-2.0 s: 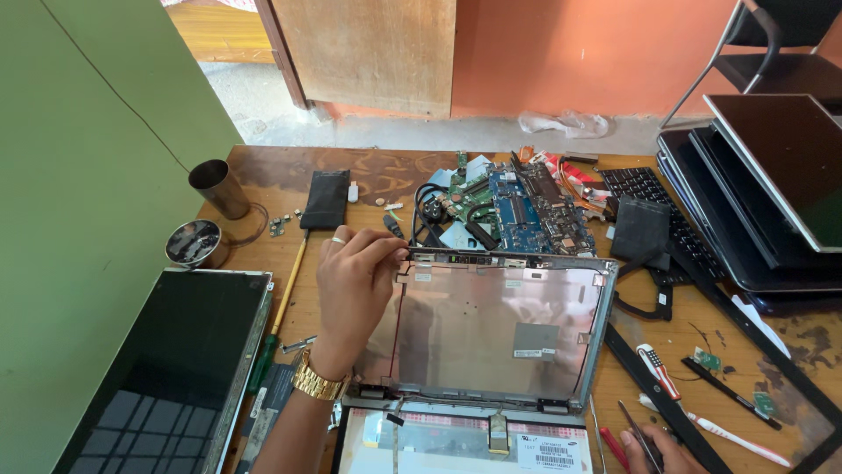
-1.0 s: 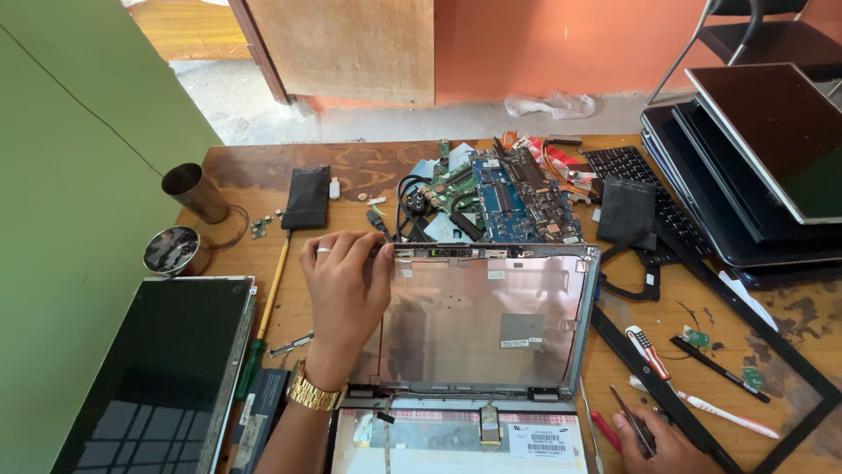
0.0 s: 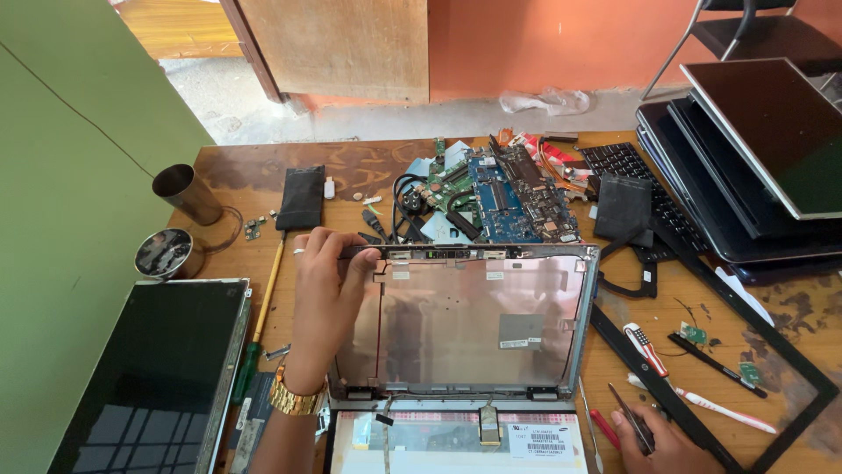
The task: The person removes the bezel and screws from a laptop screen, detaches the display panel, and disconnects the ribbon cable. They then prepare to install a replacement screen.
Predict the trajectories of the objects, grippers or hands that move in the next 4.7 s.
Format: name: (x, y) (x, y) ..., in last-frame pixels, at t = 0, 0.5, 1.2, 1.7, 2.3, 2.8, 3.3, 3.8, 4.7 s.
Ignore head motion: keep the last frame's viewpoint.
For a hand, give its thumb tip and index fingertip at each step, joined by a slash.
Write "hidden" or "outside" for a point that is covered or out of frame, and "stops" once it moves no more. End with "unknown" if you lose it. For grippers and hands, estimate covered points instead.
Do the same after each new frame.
silver laptop lid: (454, 320) (454, 321) (453, 323) (448, 321) (454, 316) (450, 322) (450, 340) (454, 371) (452, 365)
left hand: (377, 250)/(364, 244) (381, 251)/(363, 245) (391, 256)/(359, 247) (492, 301)/(431, 244) (525, 308)/(456, 239) (505, 297)/(448, 240) (508, 332)/(461, 279) (516, 382)/(468, 331) (512, 402)/(437, 324)

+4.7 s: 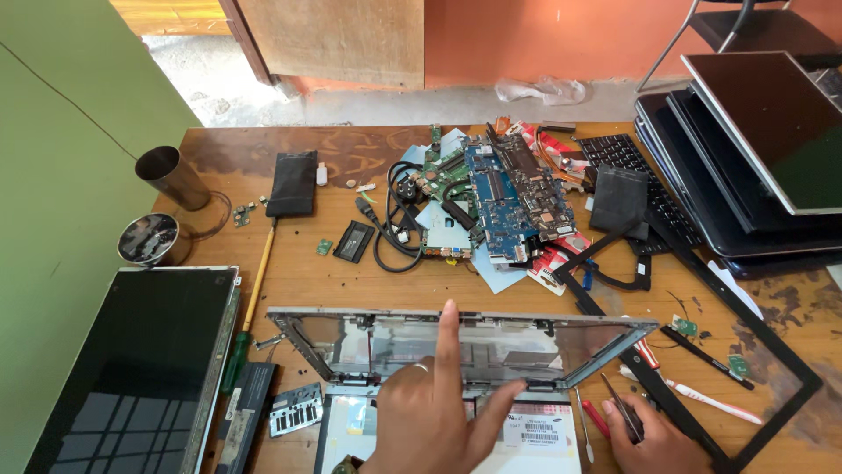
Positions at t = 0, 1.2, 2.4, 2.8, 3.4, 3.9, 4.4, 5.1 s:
silver laptop lid: (454, 350) (456, 353) (470, 352) (467, 336) (462, 304) (449, 324) stops
left hand: (514, 388)/(440, 310) (523, 389)/(470, 308) (461, 315)/(439, 303) (464, 290)/(429, 295) (461, 224)/(422, 238) (433, 293)/(426, 277) outside outside
right hand: (612, 409)/(625, 400) (610, 410)/(624, 403) (613, 417)/(630, 408) (578, 461)/(585, 443) outside outside/(505, 449) outside/(488, 446) (486, 469)/(486, 437)

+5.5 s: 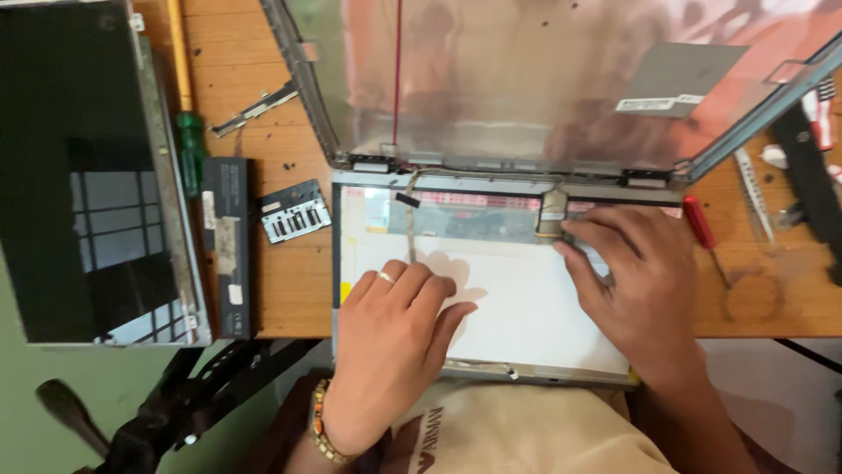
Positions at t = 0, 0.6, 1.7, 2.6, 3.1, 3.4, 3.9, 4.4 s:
left hand: (468, 306)/(449, 296) (541, 323)/(529, 297) (548, 324)/(541, 281) (554, 327)/(546, 276) stops
right hand: (563, 250)/(573, 228) (552, 255)/(567, 220) (562, 248)/(567, 244) (560, 241)/(567, 233) (552, 277)/(555, 233) (558, 254)/(562, 237) (554, 253)/(564, 238) (567, 246)/(564, 235)

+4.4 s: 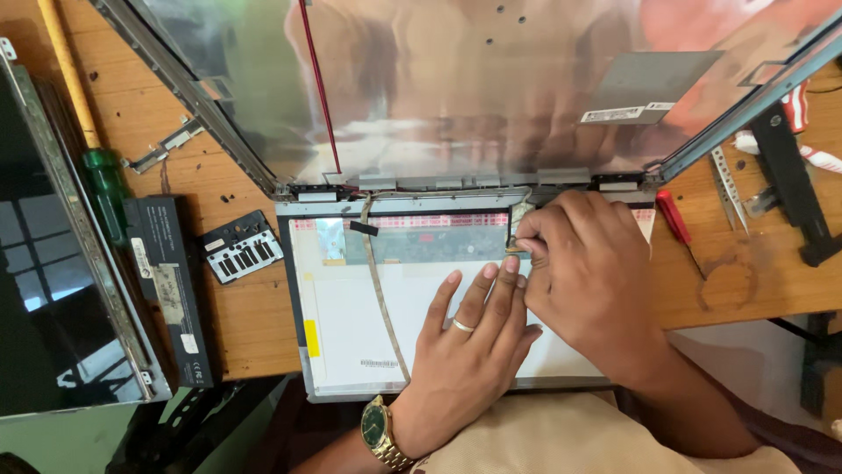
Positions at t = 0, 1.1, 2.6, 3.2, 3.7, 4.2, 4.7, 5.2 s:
display ribbon cable connector: (520, 222) (516, 223) (502, 218) (511, 225) (502, 237) (507, 235) (505, 231) (523, 238)
left hand: (530, 325)/(517, 279) (509, 247)/(507, 224) (484, 230)/(509, 211) (495, 240)/(494, 221) (545, 325)/(502, 267) (545, 323)/(502, 262) (548, 320)/(503, 258) (560, 322)/(512, 263)
right hand: (535, 247)/(531, 238) (523, 240)/(529, 235) (526, 266)/(510, 245) (526, 254)/(531, 218) (525, 247)/(519, 235) (540, 235)/(515, 234) (525, 240)/(525, 241) (548, 250)/(524, 258)

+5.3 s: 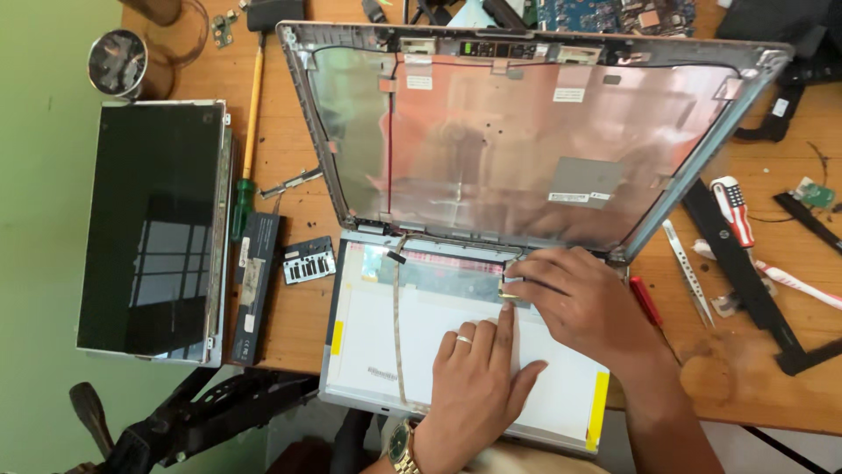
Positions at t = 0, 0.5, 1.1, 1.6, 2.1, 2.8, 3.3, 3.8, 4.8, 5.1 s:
pink and white toothbrush: (781, 276) (781, 276) (781, 276) (781, 276) (781, 276) (781, 276) (781, 276) (791, 266) outside outside
stars-and-stripes screwdriver: (737, 217) (737, 217) (737, 217) (737, 217) (737, 217) (737, 217) (737, 217) (737, 217) outside outside
black screen bezel: (720, 240) (720, 240) (720, 240) (720, 240) (720, 240) (720, 240) (720, 240) (720, 240) (679, 251) (678, 252)
display ribbon cable connector: (509, 279) (509, 278) (507, 277) (507, 271) (517, 271) (511, 264) (516, 262) (523, 267) stops
left hand: (541, 368)/(505, 305) (536, 367)/(500, 303) (536, 365)/(502, 298) (499, 286)/(500, 278) (508, 279)/(508, 279) (503, 260)/(482, 247) (496, 264)/(506, 258) (506, 279)/(523, 260) (513, 276)/(520, 275) (517, 278)/(517, 276)
right hand: (535, 297)/(514, 288) (529, 304)/(504, 293) (530, 297)/(511, 283) (526, 305)/(528, 283) (473, 376)/(480, 358) (490, 339)/(506, 289) (584, 322)/(588, 312) (791, 274)/(790, 257) outside outside

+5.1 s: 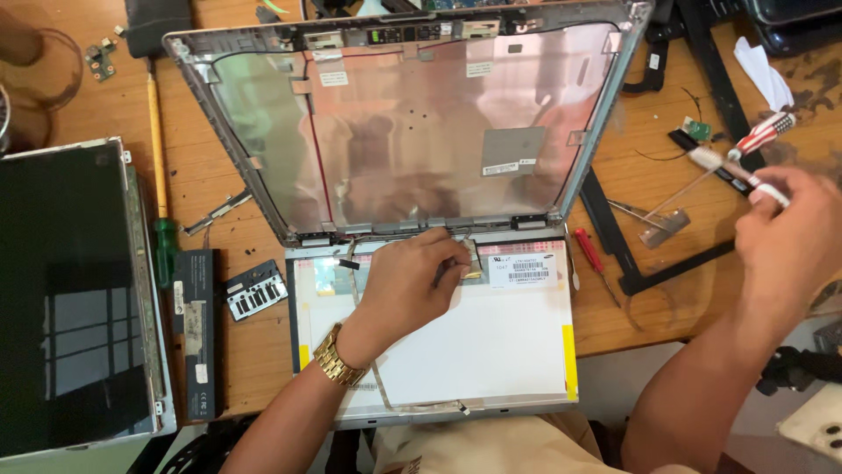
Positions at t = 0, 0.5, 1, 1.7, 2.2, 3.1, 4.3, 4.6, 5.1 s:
pink and white toothbrush: (760, 187) (775, 186) (541, 283) (539, 278) (538, 273) (522, 275) (532, 280) (534, 278) (518, 280)
stars-and-stripes screwdriver: (737, 153) (715, 171) stops
right hand: (765, 201)/(764, 185) (760, 211)/(770, 191) (542, 295)/(535, 280) (547, 290)/(533, 282) (549, 286)/(530, 277) (539, 287)/(523, 284) (541, 295)/(525, 292) (542, 291)/(527, 290) (534, 294)/(522, 293)

